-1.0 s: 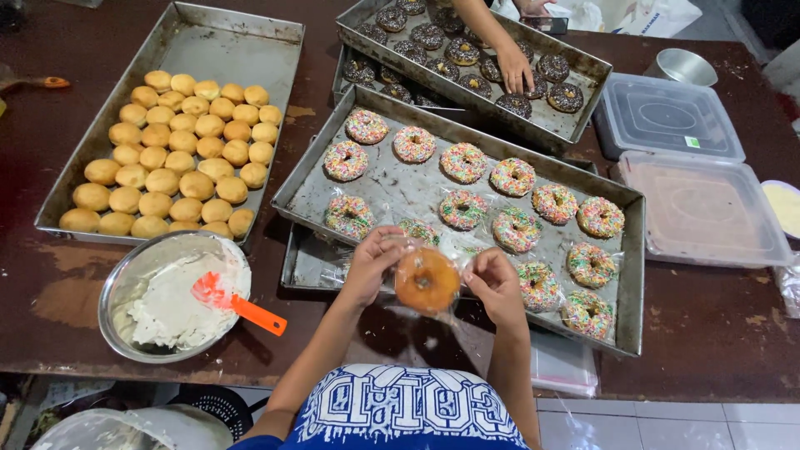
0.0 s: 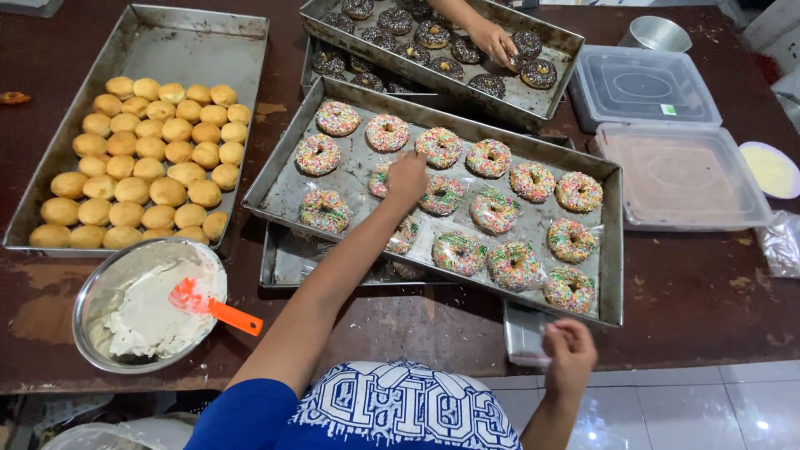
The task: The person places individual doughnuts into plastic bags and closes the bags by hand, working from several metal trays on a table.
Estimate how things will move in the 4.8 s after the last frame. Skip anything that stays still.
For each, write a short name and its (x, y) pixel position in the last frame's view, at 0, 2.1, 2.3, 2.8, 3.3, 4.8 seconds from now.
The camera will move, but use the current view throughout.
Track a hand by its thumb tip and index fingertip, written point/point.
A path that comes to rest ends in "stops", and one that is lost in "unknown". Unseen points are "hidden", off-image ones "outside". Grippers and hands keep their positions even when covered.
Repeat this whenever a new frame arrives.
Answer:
clear plastic bag: hidden (576, 351) (575, 352) (506, 342) (308, 277) (219, 244)
left hand: (418, 172)/(418, 158) (539, 359)/(550, 342) (545, 364)/(551, 357) (481, 345)/(495, 330) (288, 331)/(286, 316) (192, 285)/(188, 261)

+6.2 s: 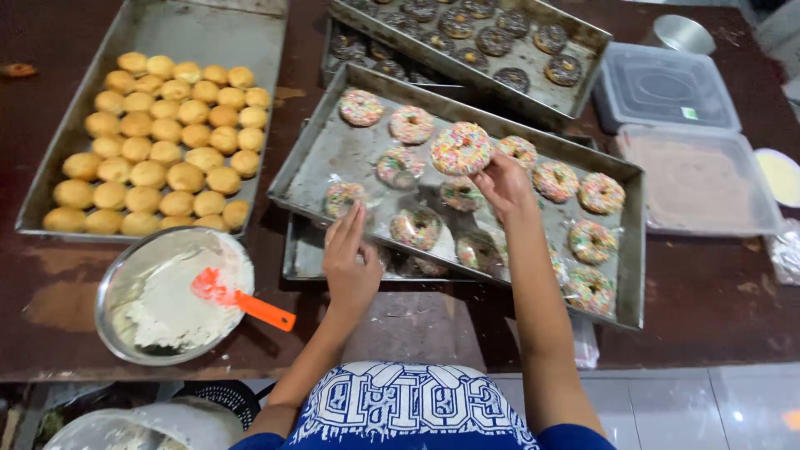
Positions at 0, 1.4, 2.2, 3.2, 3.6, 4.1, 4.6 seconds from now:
rainbow sprinkled doughnut: (461, 149) (505, 235) (486, 233) (493, 243) (512, 283) (507, 285) (498, 292)
clear plastic bag: (370, 210) (501, 224) (488, 228) (499, 244) (512, 278) (506, 286) (499, 293)
left hand: (360, 243)/(361, 206) (490, 253)/(500, 215) (502, 260)/(508, 223) (484, 260)/(498, 216) (505, 291)/(527, 252) (494, 269)/(497, 259) (477, 263)/(477, 259)
right hand: (490, 150)/(475, 141) (527, 255)/(533, 230) (494, 256)/(510, 248) (511, 266)/(531, 245) (494, 289)/(505, 257) (504, 301)/(511, 264) (531, 268)/(514, 260)

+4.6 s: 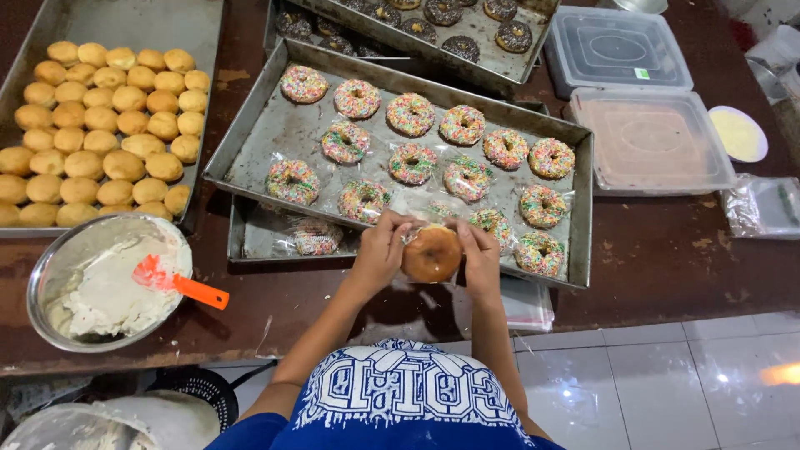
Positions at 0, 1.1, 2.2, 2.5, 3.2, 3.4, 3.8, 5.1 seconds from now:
rainbow sprinkled doughnut: (431, 254) (432, 271) (429, 263) (433, 288) (372, 225) (305, 164) (265, 109) (289, 127)
clear plastic bag: (431, 254) (432, 266) (428, 261) (428, 287) (368, 226) (305, 164) (262, 103) (289, 127)
left hand: (405, 224)/(406, 221) (415, 242)/(433, 223) (394, 230)/(411, 220) (382, 247)/(391, 255) (341, 207)/(329, 194) (290, 148)/(275, 138) (288, 104)/(284, 90) (290, 362)/(287, 376)
right hand: (463, 228)/(448, 222) (496, 206)/(489, 212) (469, 248)/(468, 239) (480, 266)/(472, 263) (464, 252)/(471, 241) (475, 253)/(479, 247) (501, 275)/(505, 270) (580, 290)/(578, 285)

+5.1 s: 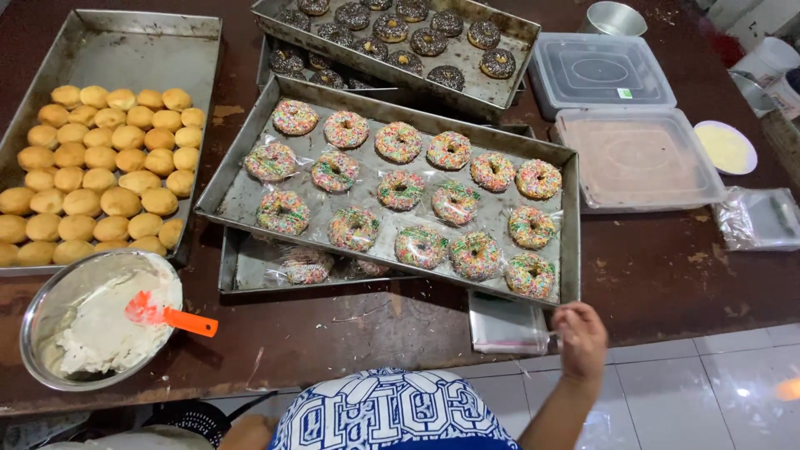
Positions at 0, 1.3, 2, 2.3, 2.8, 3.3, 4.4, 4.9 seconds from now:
clear plastic bag: (506, 323) (506, 323) (509, 323) (508, 324) (521, 328) (513, 326) (349, 235) (363, 215)
left hand: (280, 401)/(278, 414) (389, 408)/(380, 407) (513, 360)/(529, 344) (512, 356)/(526, 345) (530, 346)/(550, 329) (488, 326)/(507, 317) (351, 271)/(362, 244) (367, 249)/(378, 219)
right hand: (569, 312)/(567, 307) (551, 351)/(549, 338) (552, 353)/(555, 346) (551, 351)/(551, 344) (562, 342)/(573, 333) (555, 336)/(560, 334) (542, 174)/(537, 170) (549, 171)/(542, 165)

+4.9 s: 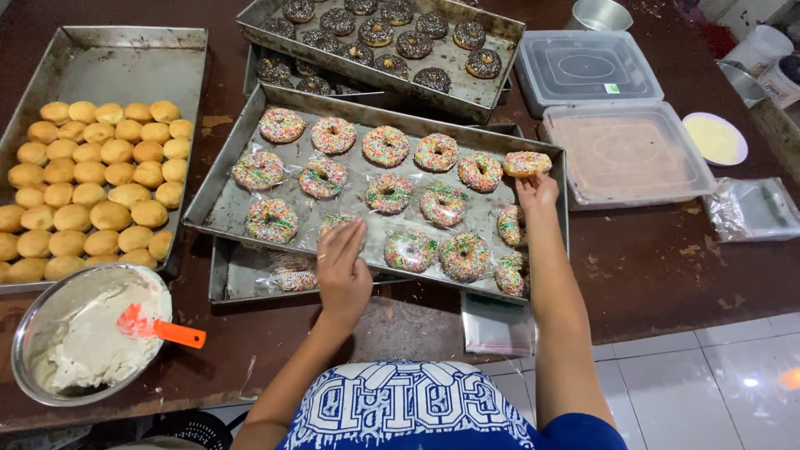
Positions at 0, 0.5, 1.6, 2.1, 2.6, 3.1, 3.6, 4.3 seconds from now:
rainbow sprinkled doughnut: (528, 164) (501, 159) (421, 206) (406, 211) (420, 238) (425, 231) (417, 245) (418, 267)
clear plastic bag: (351, 219) (410, 200) (417, 201) (412, 212) (423, 233) (426, 228) (420, 241) (419, 264)
left hand: (353, 255)/(362, 225) (396, 227)/(402, 189) (405, 228)/(407, 191) (398, 224)/(402, 184) (399, 232)/(414, 222) (380, 218)/(372, 196) (388, 214)/(388, 218) (411, 240)/(417, 221)
right hand: (539, 168)/(532, 162) (535, 170)/(524, 154) (432, 227)/(436, 212) (435, 238)/(445, 220) (411, 256)/(418, 226) (419, 244)/(424, 220) (448, 224)/(435, 216) (419, 225)/(419, 216)

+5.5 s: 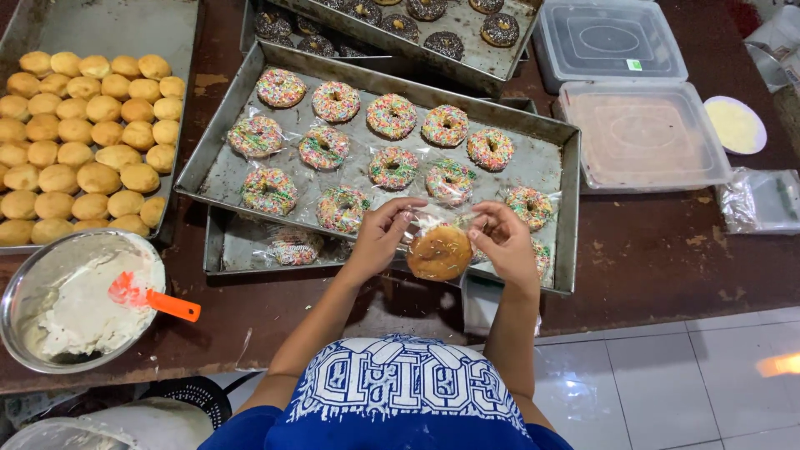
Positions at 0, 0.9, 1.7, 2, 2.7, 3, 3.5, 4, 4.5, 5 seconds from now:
rainbow sprinkled doughnut: (439, 252) (437, 263) (566, 154) (532, 160) stops
clear plastic bag: (438, 246) (433, 261) (565, 154) (527, 155) (535, 160) stops
clear plastic bag: hidden hidden (500, 309) (500, 309) (500, 309) (500, 309) (500, 309) (500, 309) (502, 317) (518, 327)
left hand: (410, 215)/(422, 205) (405, 227)/(398, 223) (311, 268)/(317, 259) (270, 279)/(264, 267) (265, 285)/(256, 272) (246, 292)/(230, 280) (337, 280)/(331, 283) (475, 341)/(482, 327) (482, 326)/(484, 321) (496, 314)/(517, 305)
right hand: (471, 233)/(476, 211) (473, 251)/(490, 250) (585, 136)/(586, 130) (528, 148)/(523, 137) (522, 139)/(524, 134) (553, 158)/(558, 151) (636, 380)/(621, 375) (572, 356)/(577, 359) (582, 361)/(588, 359) (589, 332)/(601, 324)

